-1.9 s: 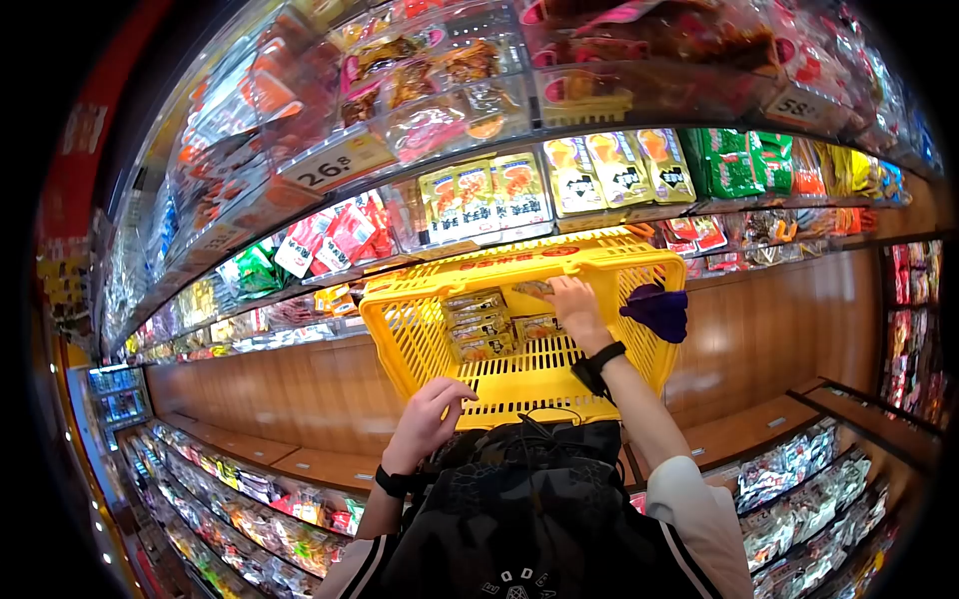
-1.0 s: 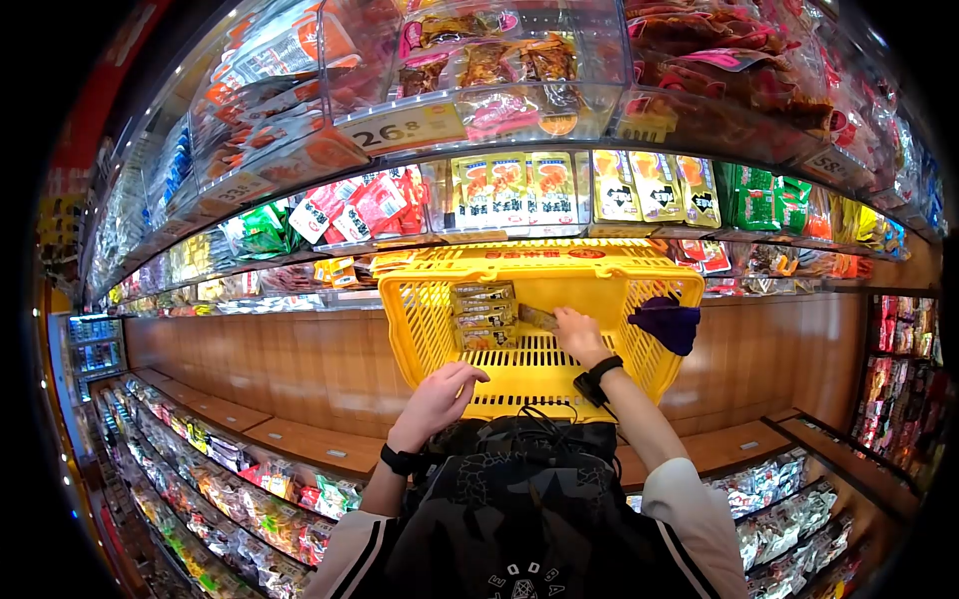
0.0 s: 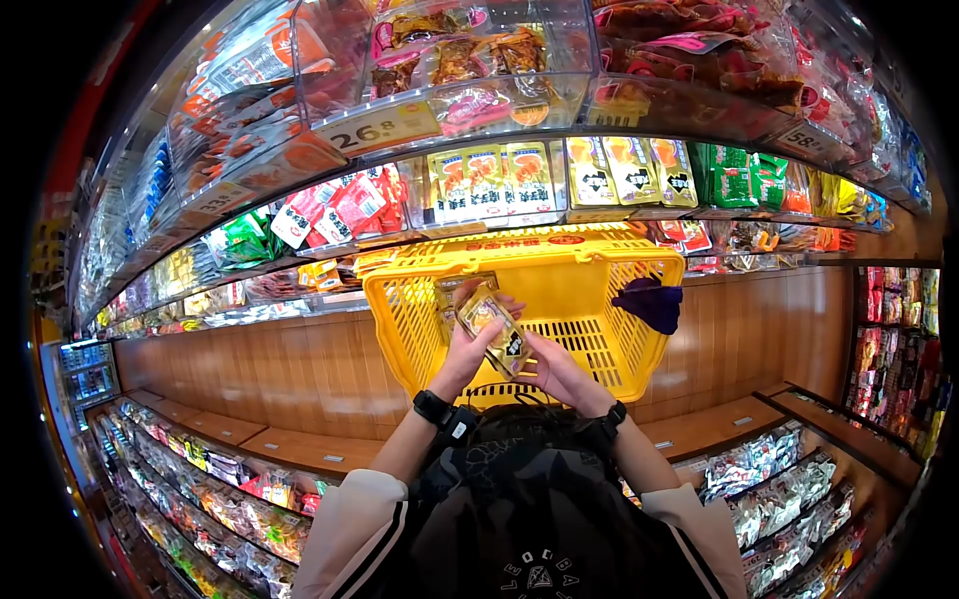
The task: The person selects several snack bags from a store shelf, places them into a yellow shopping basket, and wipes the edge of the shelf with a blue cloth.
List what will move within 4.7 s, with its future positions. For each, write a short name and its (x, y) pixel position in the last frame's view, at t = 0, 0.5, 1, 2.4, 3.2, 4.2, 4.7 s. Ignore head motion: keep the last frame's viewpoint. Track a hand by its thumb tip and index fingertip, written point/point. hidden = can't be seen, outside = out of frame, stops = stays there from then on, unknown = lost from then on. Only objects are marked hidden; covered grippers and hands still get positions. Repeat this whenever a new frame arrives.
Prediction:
gold snack packets: (505, 344) (527, 339) (528, 322) (555, 325) hidden hidden hidden
gold snack packets: (485, 317) (446, 325) (458, 328) (487, 327) hidden hidden hidden
left hand: (501, 318)/(478, 277) (414, 321)/(420, 270) (438, 346)/(438, 273) (589, 360)/(570, 280) (587, 274)/(596, 224) (588, 267)/(587, 220) (583, 265)/(588, 219)
right hand: (528, 332)/(512, 332) (550, 353)/(548, 326) (545, 343)/(543, 318) (547, 350)/(576, 282) (663, 137)/(662, 137) (675, 123)/(696, 88) (630, 127)/(628, 114)

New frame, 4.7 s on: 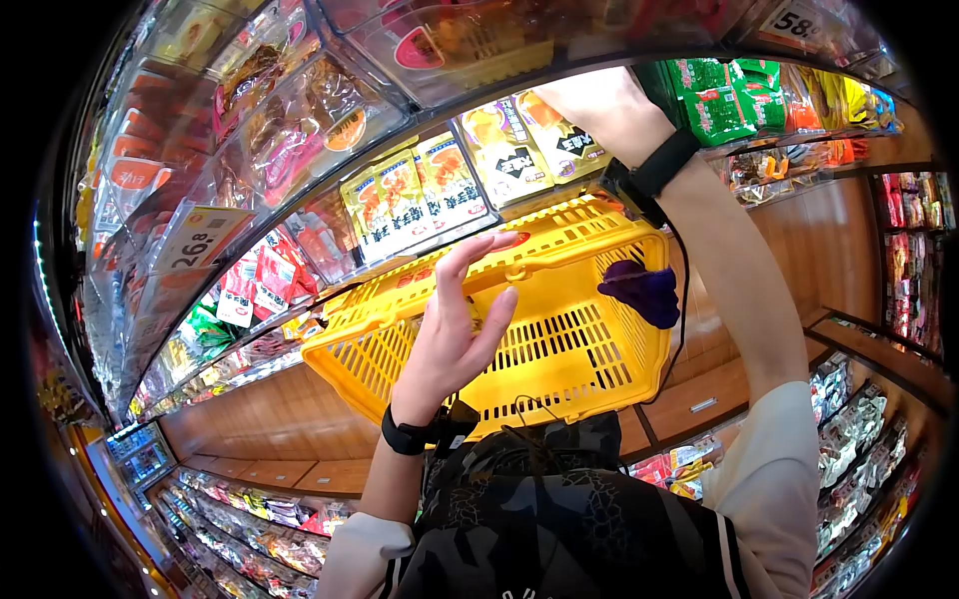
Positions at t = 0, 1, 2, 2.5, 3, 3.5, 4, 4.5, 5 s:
gold snack packets: hidden (445, 354) (453, 358) (486, 349) (507, 269) (519, 116) stops
gold snack packets: hidden hidden hidden hidden hidden hidden hidden (442, 353) (462, 334)
left hand: (511, 291)/(493, 232) (448, 400)/(445, 384) (443, 380)/(413, 342) (456, 346)/(441, 314) (467, 309)/(430, 228) (532, 228)/(517, 157) (480, 267)/(478, 219) (426, 364)/(428, 351) (462, 355)/(463, 343)
right hand: (543, 75)/(535, 58) (461, 344)/(446, 330) (476, 377)/(472, 342) (499, 360)/(510, 313) (569, 234)/(571, 196) (550, 88)/(573, 87) (552, 116)/(556, 82) (549, 277)/(522, 274) (562, 363)/(549, 357)

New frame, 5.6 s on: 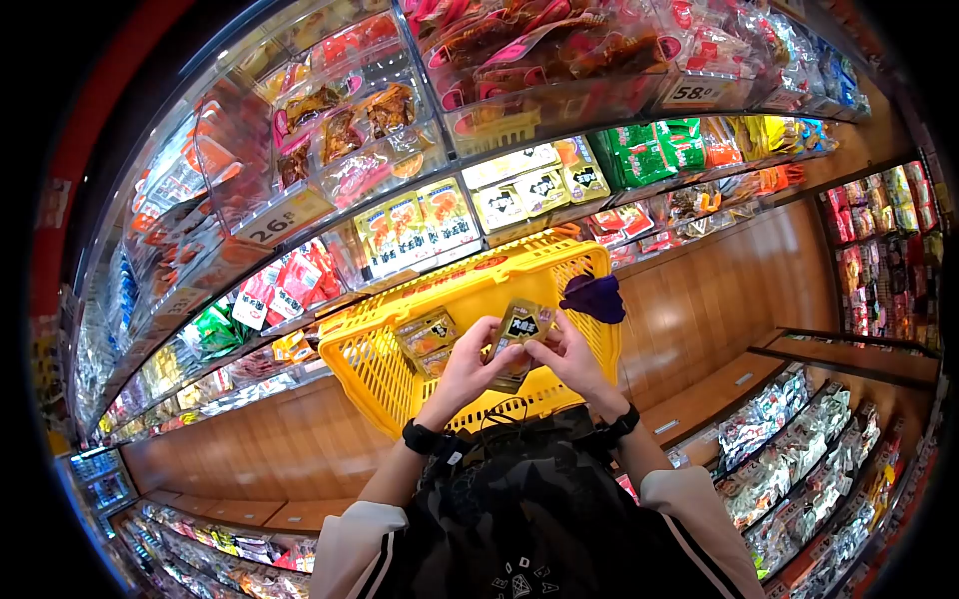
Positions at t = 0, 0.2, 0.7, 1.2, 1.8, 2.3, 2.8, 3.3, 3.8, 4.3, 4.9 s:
gold snack packets: (518, 338) (542, 309) (558, 146) (558, 151) (545, 157) (559, 153) stops
gold snack packets: (435, 359) (435, 359) hidden hidden hidden (434, 338) (436, 340) (438, 344) (440, 354) (439, 357) (457, 354)
left hand: (520, 345)/(512, 326) (526, 324)/(516, 293) (508, 328)/(508, 309) (451, 341)/(453, 331) (435, 347)/(436, 339) (441, 359)/(422, 322) (424, 345)/(425, 333) (437, 348)/(429, 331) (447, 363)/(445, 351) (449, 371)/(448, 362) (452, 362)/(452, 353)
right hand: (530, 338)/(530, 310) (568, 284)/(564, 263) (583, 149)/(574, 149) (575, 156)/(577, 130) (541, 157)/(542, 143) (571, 239)/(561, 228) (589, 283)/(580, 278) (585, 291)/(576, 287) (585, 294)/(577, 290) (570, 315)/(562, 311) (521, 345)/(516, 339)

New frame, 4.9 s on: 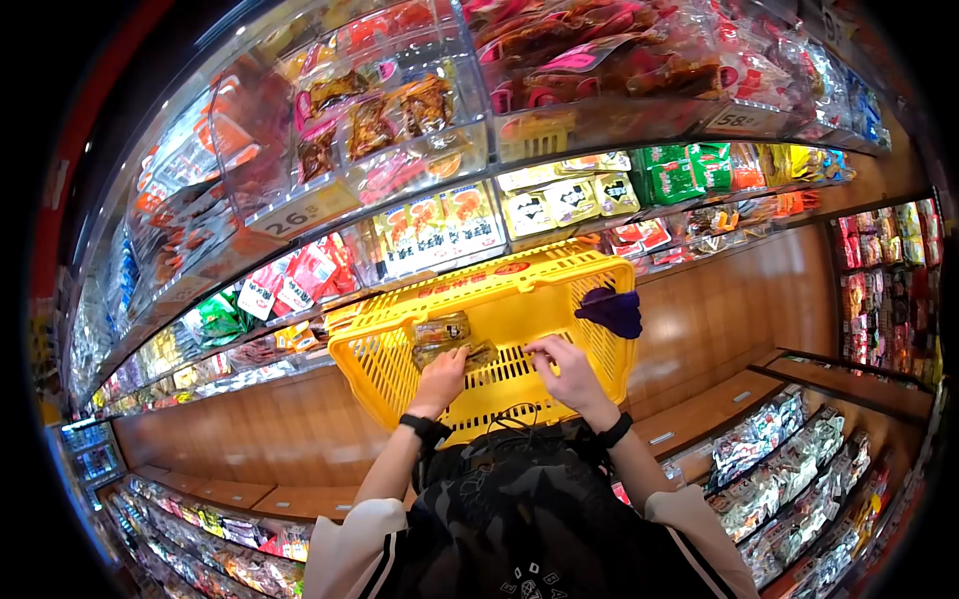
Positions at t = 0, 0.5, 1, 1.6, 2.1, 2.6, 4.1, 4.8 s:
gold snack packets: (469, 356) (512, 364) (570, 254) (568, 202) (566, 200) (565, 193) (575, 198) (559, 203)
left hand: (462, 364)/(463, 355) (509, 396)/(498, 350) (541, 289)/(545, 219) (553, 239)/(563, 191) (554, 236)/(568, 208) (549, 224)/(560, 204) (550, 218)/(539, 188) (440, 358)/(443, 354)
right hand: (539, 355)/(534, 348) (501, 376)/(503, 343) (576, 250)/(596, 206) (584, 226)/(583, 188) (589, 231)/(578, 189) (596, 213)/(577, 188) (625, 210)/(624, 190) (614, 308)/(612, 299)

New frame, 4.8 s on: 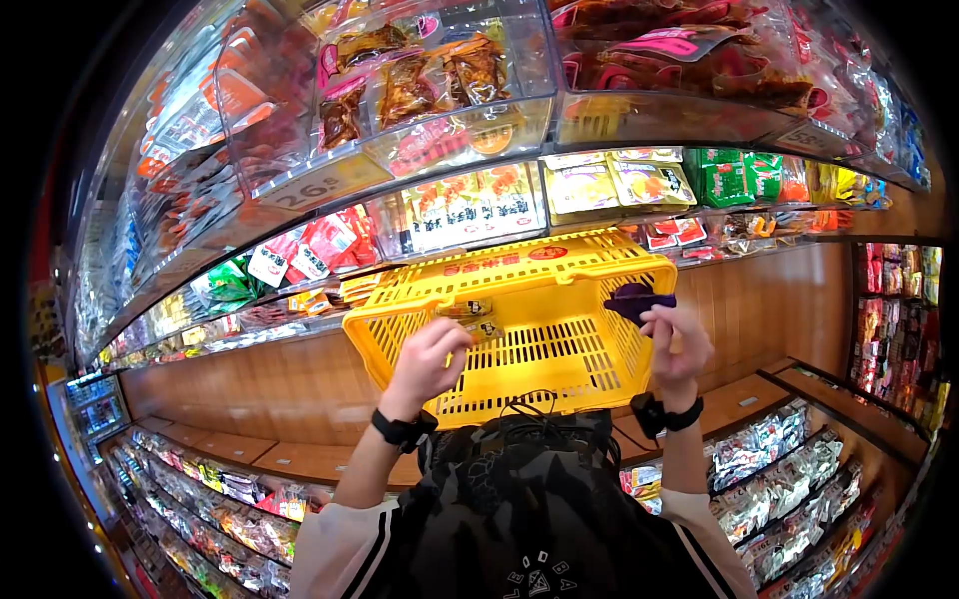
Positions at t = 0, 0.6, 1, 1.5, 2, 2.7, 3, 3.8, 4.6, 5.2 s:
gold snack packets: (479, 329) (465, 334) (485, 336) (562, 332) (648, 181) stops
gold snack packets: hidden hidden hidden hidden hidden (479, 322) (477, 322) (529, 354) (689, 154) (677, 156)
left hand: (462, 343)/(466, 340) (456, 341)/(461, 329) (476, 348)/(471, 344) (551, 321)/(551, 312) (533, 343)/(544, 329) (481, 332)/(467, 293) (467, 329)/(470, 296) (532, 370)/(523, 332) (569, 324)/(591, 295) (529, 364)/(541, 350)
right hand: (655, 314)/(654, 305) (602, 343)/(600, 332) (575, 350)/(568, 343) (585, 350)/(567, 314) (653, 197)/(657, 169) (670, 243)/(669, 229) (642, 315)/(637, 308) (542, 385)/(541, 356) (698, 175)/(703, 162) (700, 153)/(696, 136)

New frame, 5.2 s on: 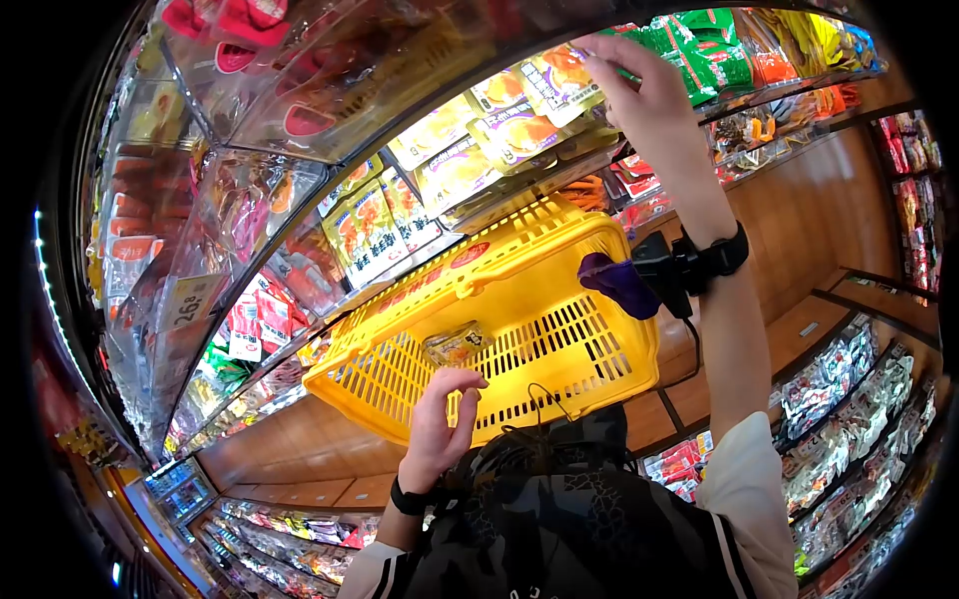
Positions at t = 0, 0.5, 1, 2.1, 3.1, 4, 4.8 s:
gold snack packets: (456, 344) (456, 349) (463, 340) (483, 313) (483, 271) (638, 260) hidden
left hand: (473, 389)/(475, 374) (451, 362)/(438, 339) (461, 351)/(447, 331) (499, 350)/(452, 303) (489, 309)/(448, 266) (407, 187)/(410, 189) (463, 174)/(427, 138)
right hand: (586, 59)/(576, 41) (545, 96)/(548, 72) (643, 181)/(631, 162) (470, 355)/(514, 263) (458, 296)/(521, 205) (611, 253)/(607, 205) (467, 107)/(496, 80)

